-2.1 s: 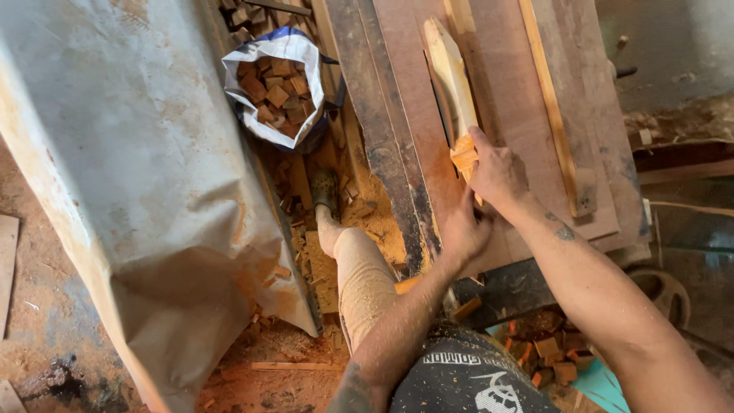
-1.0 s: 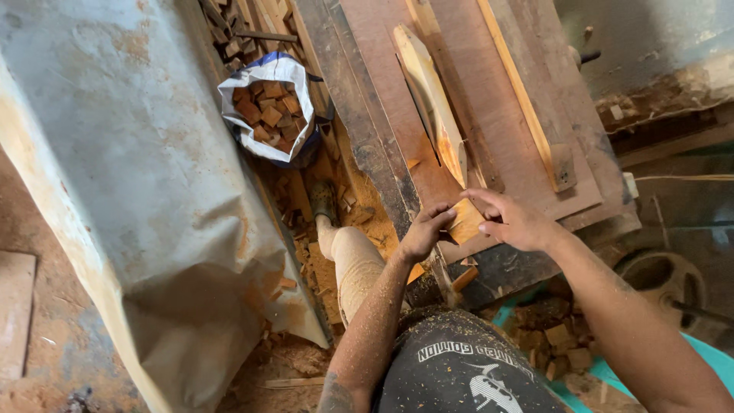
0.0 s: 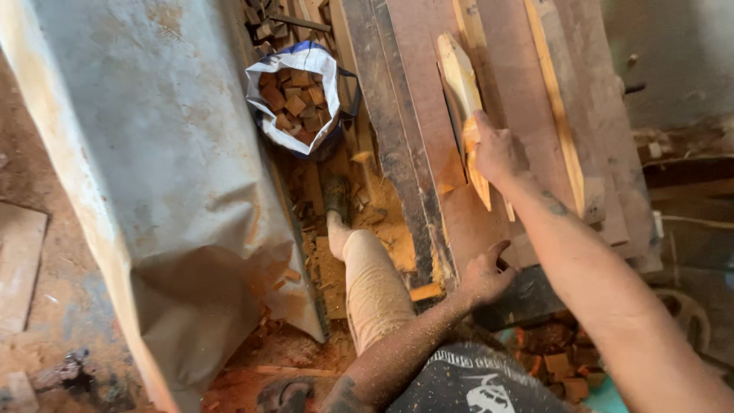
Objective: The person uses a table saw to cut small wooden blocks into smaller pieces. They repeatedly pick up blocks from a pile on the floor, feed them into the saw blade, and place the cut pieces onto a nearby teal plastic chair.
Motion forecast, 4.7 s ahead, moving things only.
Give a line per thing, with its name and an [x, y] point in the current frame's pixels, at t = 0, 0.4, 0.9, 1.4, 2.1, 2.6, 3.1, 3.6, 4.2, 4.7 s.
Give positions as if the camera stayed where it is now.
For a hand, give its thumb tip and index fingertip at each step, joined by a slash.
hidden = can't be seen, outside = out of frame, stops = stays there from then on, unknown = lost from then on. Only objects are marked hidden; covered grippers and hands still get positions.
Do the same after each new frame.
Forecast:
small wooden block: [471, 135] [484, 275] [323, 105] hidden hidden hidden hidden hidden hidden hidden
small wooden block: hidden hidden hidden hidden [570, 345] [533, 291] [484, 239] [448, 192] [442, 163] [434, 123]
left hand: [513, 266]/[501, 236] [470, 269]/[464, 260] [385, 206]/[379, 205] [457, 272]/[459, 234] [462, 292]/[469, 263] [493, 297]/[491, 286] [442, 228]/[440, 201] [447, 238]/[429, 203] [463, 226]/[436, 182] [478, 266]/[461, 226]
right hand: [481, 149]/[479, 117] [497, 281]/[495, 242] [500, 310]/[499, 292] [494, 356]/[492, 356] [580, 355]/[566, 337] [516, 309]/[547, 273] [485, 257]/[503, 220] [457, 214]/[460, 166] [454, 182]/[452, 137] [445, 135]/[443, 93]

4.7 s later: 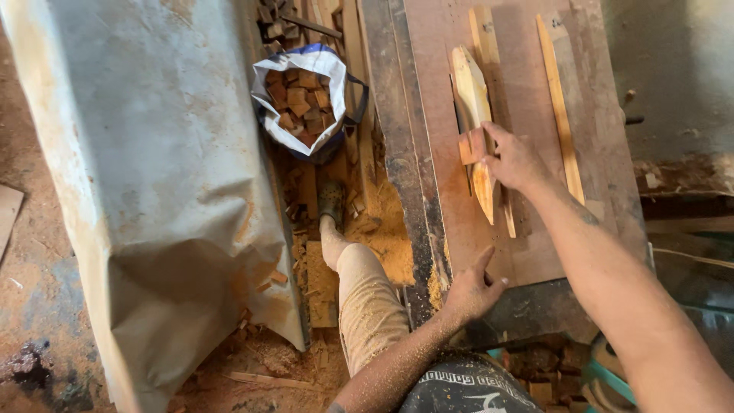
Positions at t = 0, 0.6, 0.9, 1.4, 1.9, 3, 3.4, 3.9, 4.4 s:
small wooden block: [474, 146] [487, 244] [497, 254] [494, 197] [487, 170] [504, 255] [492, 207] [485, 170] [494, 209]
left hand: [503, 283]/[487, 244] [473, 241]/[483, 236] [486, 241]/[496, 233] [494, 249]/[473, 212] [500, 237]/[478, 205] [494, 245]/[502, 238] [499, 252]/[486, 223] [509, 244]/[490, 208] [494, 271]/[491, 261]
right hand: [483, 158]/[485, 120] [504, 269]/[516, 239] [513, 272]/[501, 226] [502, 212]/[500, 174] [501, 181]/[496, 144] [521, 276]/[514, 229] [503, 222]/[506, 185] [497, 182]/[497, 144] [507, 222]/[503, 184]

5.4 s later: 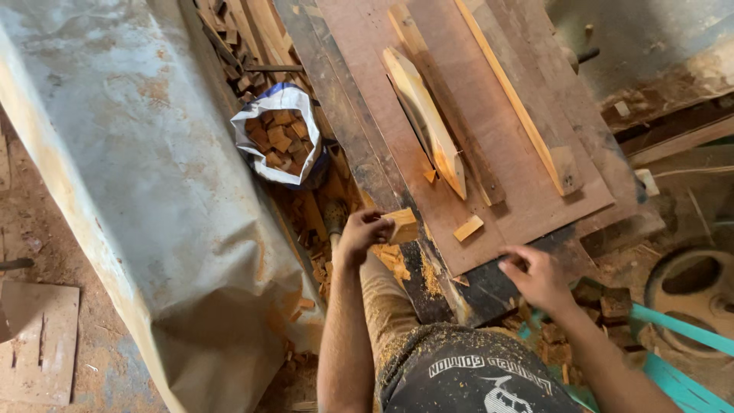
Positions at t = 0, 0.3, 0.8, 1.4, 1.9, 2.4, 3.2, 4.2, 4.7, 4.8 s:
small wooden block: [399, 226] [406, 177] [442, 227] [470, 245] [479, 219] [445, 184] [426, 133] hidden hidden hidden
left hand: [389, 217]/[389, 215] [401, 189]/[398, 188] [429, 219]/[433, 218] [465, 236]/[469, 235] [460, 241]/[451, 245] [483, 231]/[446, 196] [498, 271]/[491, 252] [362, 234]/[351, 224] [443, 273]/[430, 237] [446, 271]/[434, 238]
right hand: [502, 264]/[504, 248] [483, 249]/[483, 237] [460, 240]/[457, 203] [485, 256]/[476, 211] [495, 231]/[490, 193] [455, 196]/[451, 163] [435, 146]/[427, 114] [494, 291]/[491, 281] [519, 346]/[526, 353] [531, 334]/[546, 336]

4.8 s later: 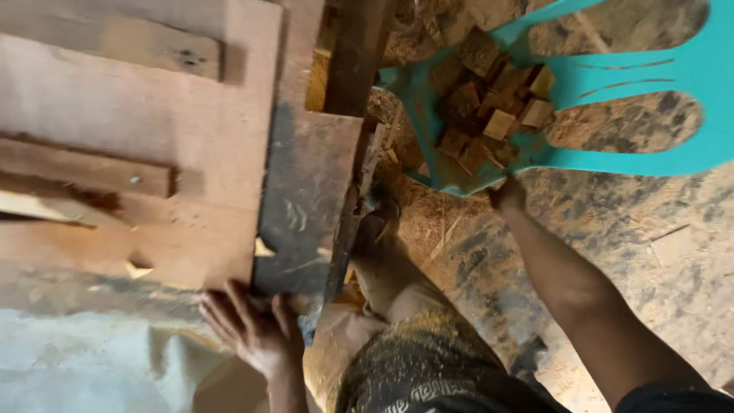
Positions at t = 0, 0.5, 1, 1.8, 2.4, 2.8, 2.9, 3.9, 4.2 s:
small wooden block: hidden [504, 161] [321, 356] [99, 321] [58, 290] [8, 253] [0, 254] [107, 305] [93, 301]
left hand: [280, 297]/[229, 286] [293, 329]/[258, 315] outside/[281, 374] [193, 310]/[182, 285] [169, 308]/[134, 284] [204, 327]/[184, 295] [211, 325]/[202, 292] [159, 310]/[140, 289] [179, 310]/[152, 280]
right hand: [480, 182]/[499, 168] [514, 150]/[499, 154] [333, 394]/[300, 323] [125, 325]/[47, 298] [84, 300]/[18, 271] [37, 259]/outside [35, 264]/outside [134, 312]/[71, 290] [114, 308]/[49, 284]

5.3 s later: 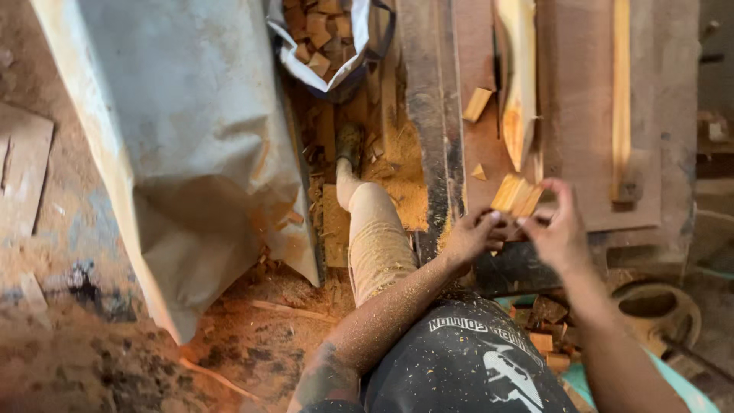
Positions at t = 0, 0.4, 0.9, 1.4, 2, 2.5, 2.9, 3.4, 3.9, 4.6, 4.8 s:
small wooden block: [516, 196] [508, 213] [505, 144] [507, 100] [502, 211] [513, 186] [508, 157] [501, 124] [505, 109] [447, 104] [484, 121]
left hand: [495, 216]/[495, 214] [498, 202]/[504, 199] [509, 196]/[499, 160] [523, 214]/[509, 175] [490, 208]/[497, 204] [496, 187]/[495, 175] [502, 217]/[494, 202] [522, 186]/[499, 145] [525, 259]/[523, 246] [439, 107]/[434, 105] [464, 122]/[458, 118]
right hand: [516, 215]/[537, 178] [528, 232]/[528, 187] [511, 160]/[524, 119] [515, 108]/[522, 69] [515, 234]/[530, 216] [520, 206]/[525, 164] [519, 177]/[524, 131] [506, 141]/[518, 97] [522, 131]/[523, 86] [518, 292]/[533, 265] [522, 304]/[534, 285]

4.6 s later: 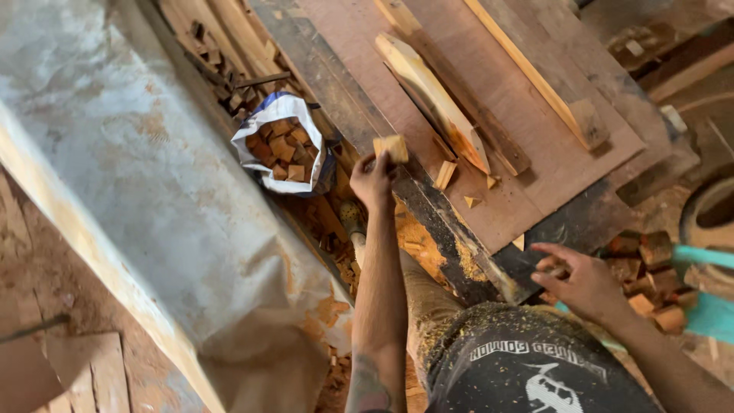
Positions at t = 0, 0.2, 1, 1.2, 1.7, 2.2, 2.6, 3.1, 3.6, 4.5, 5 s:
small wooden block: [390, 149] [427, 146] [302, 163] hidden hidden hidden hidden hidden hidden hidden hidden
dusty brown wooden block: hidden hidden hidden hidden hidden [582, 212] [659, 261] [552, 214] [456, 190] [470, 217] [495, 228]
left hand: [384, 155]/[381, 155] [411, 156]/[406, 154] [316, 195]/[318, 193] [348, 195]/[344, 193] [476, 220]/[475, 189] [465, 267]/[450, 239] [524, 247]/[519, 215] [538, 219]/[539, 200] [444, 206]/[448, 193] [477, 220]/[455, 186] [496, 235]/[483, 210]
right hand: [534, 276]/[537, 244] [548, 286]/[552, 261] [478, 267]/[488, 217] [463, 234]/[480, 189] [501, 268]/[505, 251] [560, 237]/[580, 225] [671, 271]/[647, 250] [557, 247]/[574, 193] [476, 205]/[462, 162] [500, 254]/[503, 251] [530, 267]/[530, 254]

